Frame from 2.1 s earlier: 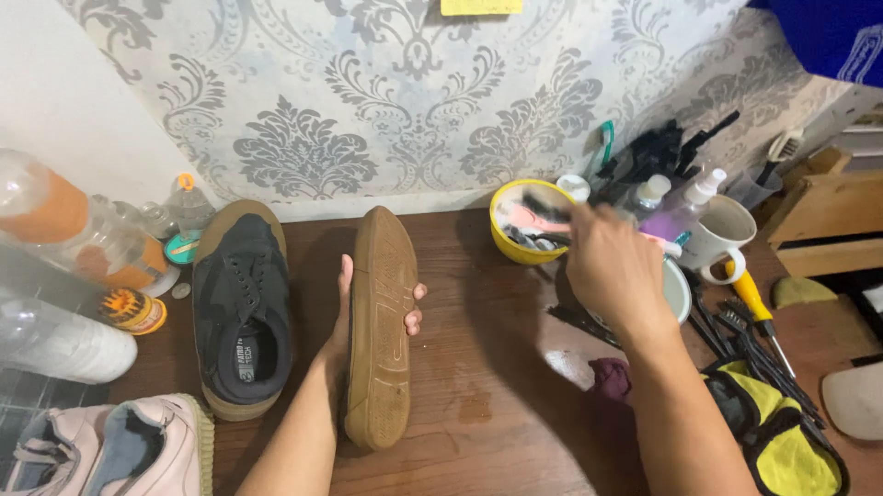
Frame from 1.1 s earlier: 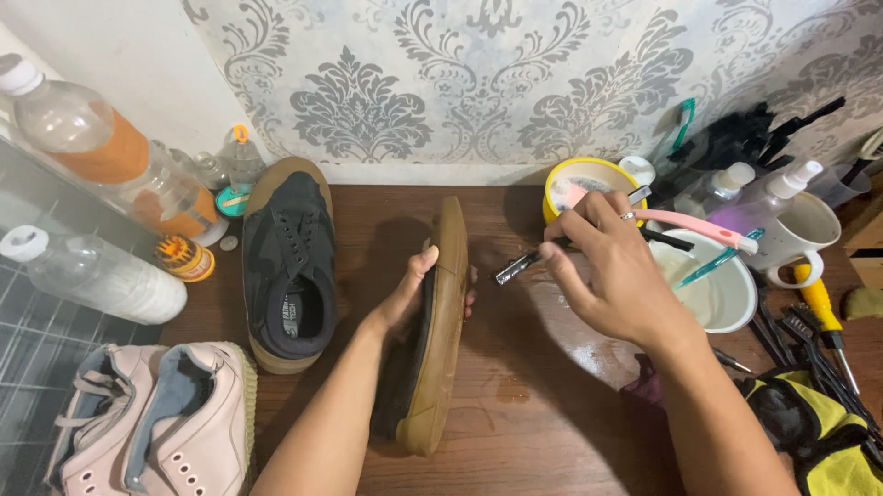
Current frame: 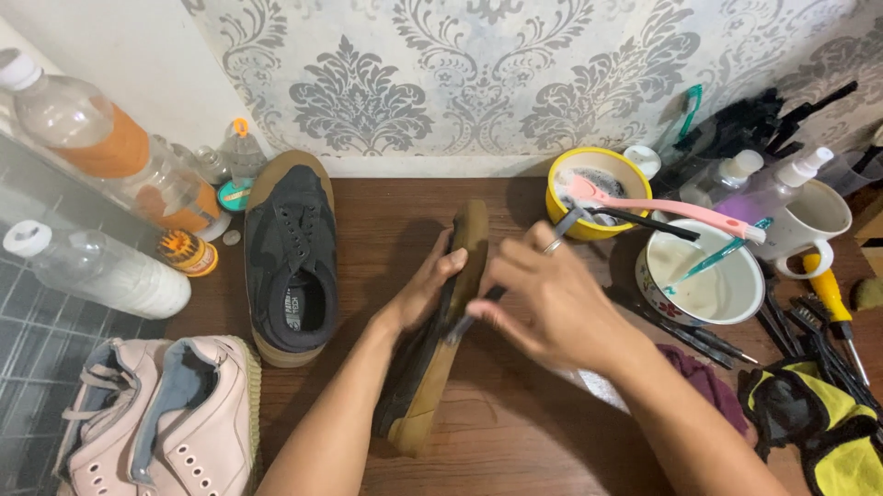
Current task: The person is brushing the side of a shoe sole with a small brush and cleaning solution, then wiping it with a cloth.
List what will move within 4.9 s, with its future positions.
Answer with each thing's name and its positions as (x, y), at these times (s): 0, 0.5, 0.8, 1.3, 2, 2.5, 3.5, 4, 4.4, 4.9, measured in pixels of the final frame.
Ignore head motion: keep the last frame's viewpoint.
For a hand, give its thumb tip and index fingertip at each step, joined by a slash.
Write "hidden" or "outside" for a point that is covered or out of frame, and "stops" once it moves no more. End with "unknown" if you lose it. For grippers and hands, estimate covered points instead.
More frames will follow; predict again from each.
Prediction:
small black brush: (513, 276) (549, 246) (614, 204) (662, 219) (665, 217) (695, 192) (584, 226) (546, 254) (498, 340) (504, 318)
left hand: (461, 256)/(478, 233) (459, 253)/(476, 227) (456, 249)/(473, 236) (454, 244)/(474, 229) (453, 246)/(476, 228) (452, 245)/(475, 227) (457, 250)/(464, 218) (458, 252)/(465, 219) (467, 240)/(472, 210) (465, 243)/(483, 215)
right hand: (467, 312)/(485, 297) (503, 259)/(518, 256) (575, 204)/(587, 203) (664, 232)/(648, 209) (667, 218)/(638, 211) (680, 203)/(664, 187) (538, 248)/(560, 238) (486, 278)/(506, 273) (450, 373)/(466, 367) (462, 345)/(478, 343)

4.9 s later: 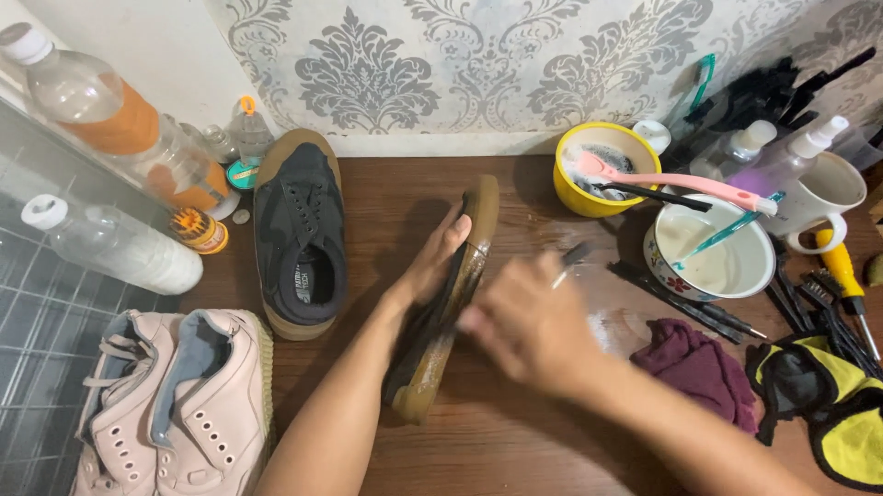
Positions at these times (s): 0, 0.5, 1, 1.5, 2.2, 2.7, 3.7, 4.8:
small black brush: (510, 292) (547, 254) (580, 233) (665, 197) (701, 177) (687, 201) (654, 194) (654, 194)
maroon cloth: (697, 369) (697, 369) (697, 369) (697, 369) (697, 369) (697, 369) (654, 375) (399, 330)
left hand: (472, 218)/(490, 192) (475, 221)/(490, 197) (457, 218)/(476, 199) (463, 214)/(485, 199) (465, 221)/(483, 201) (463, 218)/(487, 205) (468, 227)/(463, 197) (441, 206)/(472, 223)
right hand: (469, 318)/(485, 316) (507, 266)/(520, 265) (539, 250)/(547, 248) (651, 213)/(635, 203) (678, 178)/(664, 162) (678, 217)/(659, 191) (636, 383)/(636, 359) (435, 358)/(412, 324)

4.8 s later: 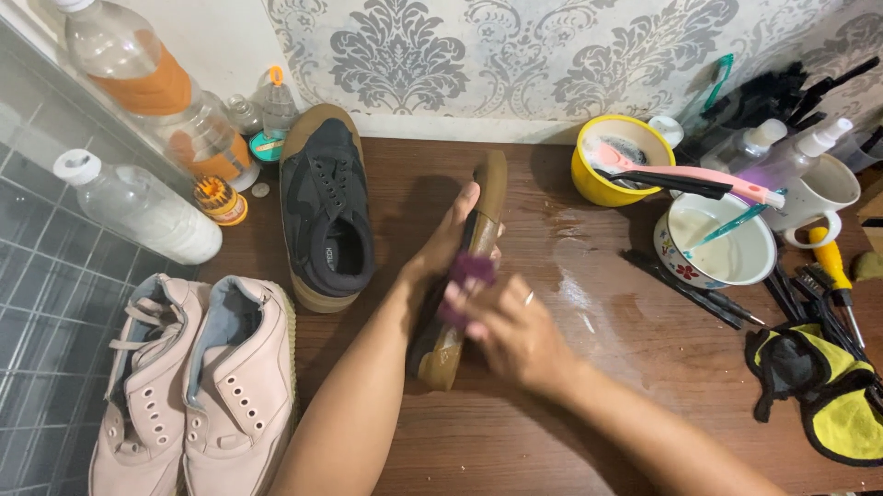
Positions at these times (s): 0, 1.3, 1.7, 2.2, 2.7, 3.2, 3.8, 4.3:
dark sneaker with brown gum sole: (459, 269) (455, 273) (461, 267) (454, 269) (454, 266) (416, 251) (427, 254) (435, 256)
maroon cloth: (466, 287) (493, 243) (477, 382) (497, 226) (489, 248) (484, 265) (511, 189) (619, 326)
left hand: (472, 185)/(497, 204) (463, 189)/(469, 183) (465, 180)/(495, 232) (446, 201)/(454, 185) (445, 177)/(495, 194) (374, 176)/(457, 136) (387, 170)/(476, 150) (403, 170)/(483, 158)
right hand: (470, 329)/(447, 296) (500, 249)/(481, 222) (455, 466)/(453, 440) (477, 245)/(486, 237) (498, 400)/(506, 382) (462, 288)/(448, 251) (500, 205)/(522, 173) (610, 352)/(625, 302)

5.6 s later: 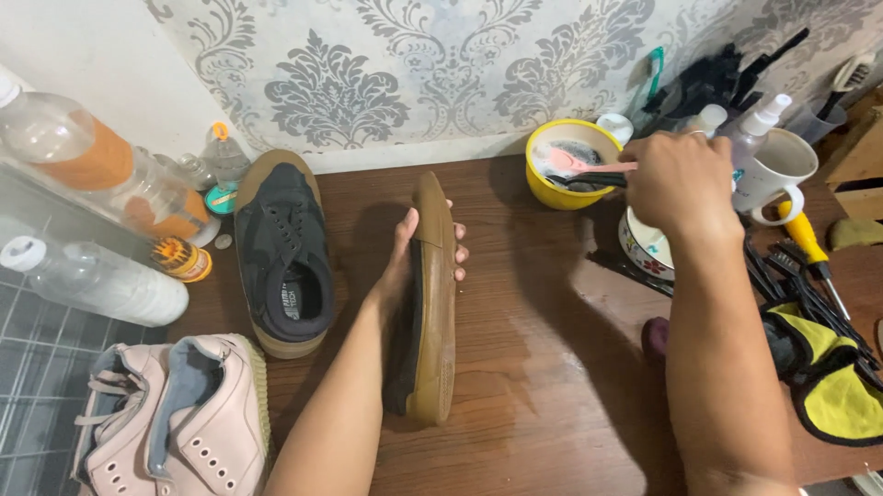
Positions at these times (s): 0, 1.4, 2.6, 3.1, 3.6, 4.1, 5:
dark sneaker with brown gum sole: (428, 299) (427, 302) (425, 303) (428, 303) (426, 314) (427, 348) (461, 440)
small black brush: (614, 179) (627, 178) (633, 162) (634, 162) (683, 140) (638, 134) (552, 284)
left hand: (410, 209)/(452, 206) (413, 209)/(457, 204) (412, 208)/(457, 206) (409, 200)/(470, 215) (419, 215)/(457, 212) (422, 245)/(463, 246) (501, 308)/(535, 297)
right hand: (633, 176)/(625, 169) (623, 199)/(610, 176) (652, 178)/(636, 164) (616, 183)/(626, 152) (661, 146)/(643, 139) (661, 143)/(639, 137) (518, 280)/(561, 287)

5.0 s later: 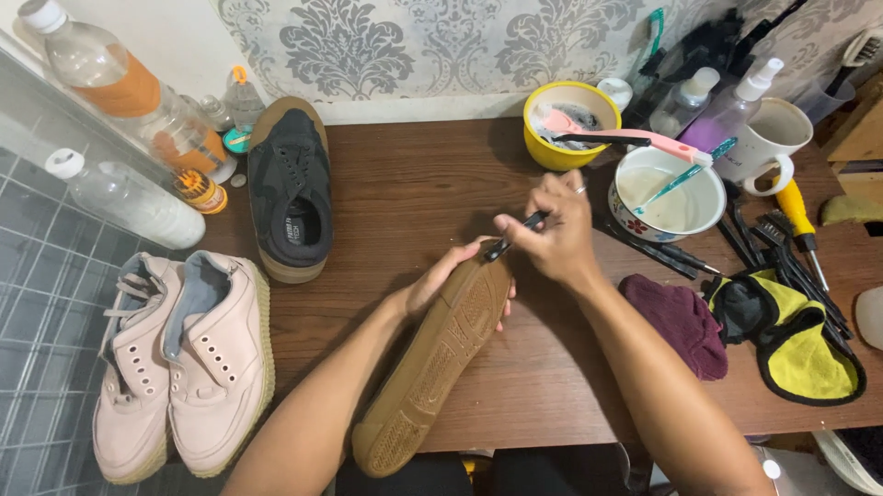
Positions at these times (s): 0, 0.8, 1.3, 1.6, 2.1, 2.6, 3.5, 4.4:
small black brush: (528, 226) (509, 251) (530, 222) (530, 220) (536, 217) (516, 252) (523, 226) (495, 262)
left hand: (479, 246)/(515, 241) (485, 243)/(520, 257) (485, 239)/(516, 240) (488, 237)/(519, 233) (485, 241)/(520, 243) (469, 244)/(504, 263) (473, 242)/(500, 236) (471, 237)/(496, 232)
right hand: (496, 220)/(538, 230) (460, 256)/(513, 253) (489, 220)/(535, 225) (491, 218)/(531, 227) (499, 216)/(540, 228) (460, 269)/(512, 266) (489, 216)/(522, 239) (445, 271)/(493, 270)

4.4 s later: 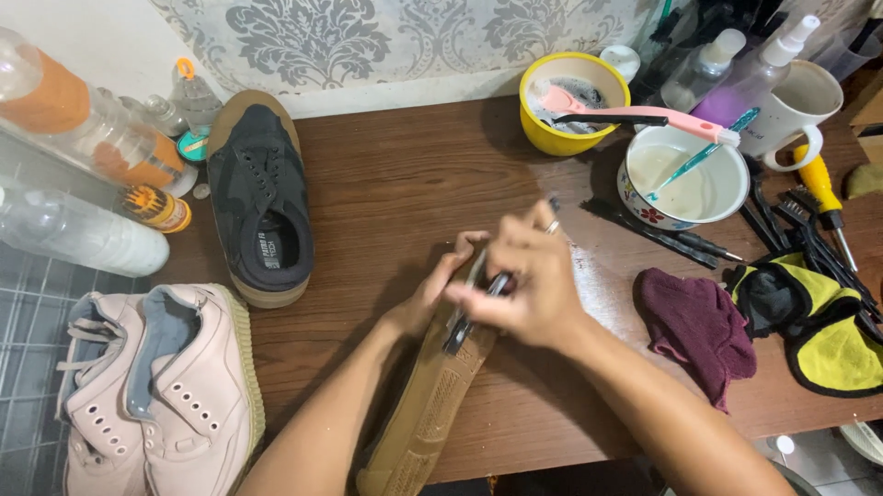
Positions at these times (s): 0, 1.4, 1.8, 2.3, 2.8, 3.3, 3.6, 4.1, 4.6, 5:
dark sneaker with brown gum sole: (433, 383) (436, 370) (437, 372) (437, 375) (429, 378) (444, 357) (448, 355) (444, 361) stops
small black brush: (501, 280) (530, 220) (537, 213) (541, 223) (500, 300) (543, 219) (539, 224) (545, 223) (546, 216) (544, 228)
right hand: (445, 295)/(499, 289) (491, 215)/(525, 240) (494, 210)/(532, 232) (495, 218)/(542, 235) (450, 303)/(501, 305) (505, 210)/(543, 230) (497, 212)/(534, 235) (506, 213)/(542, 240) (507, 204)/(550, 226) (496, 219)/(542, 233)

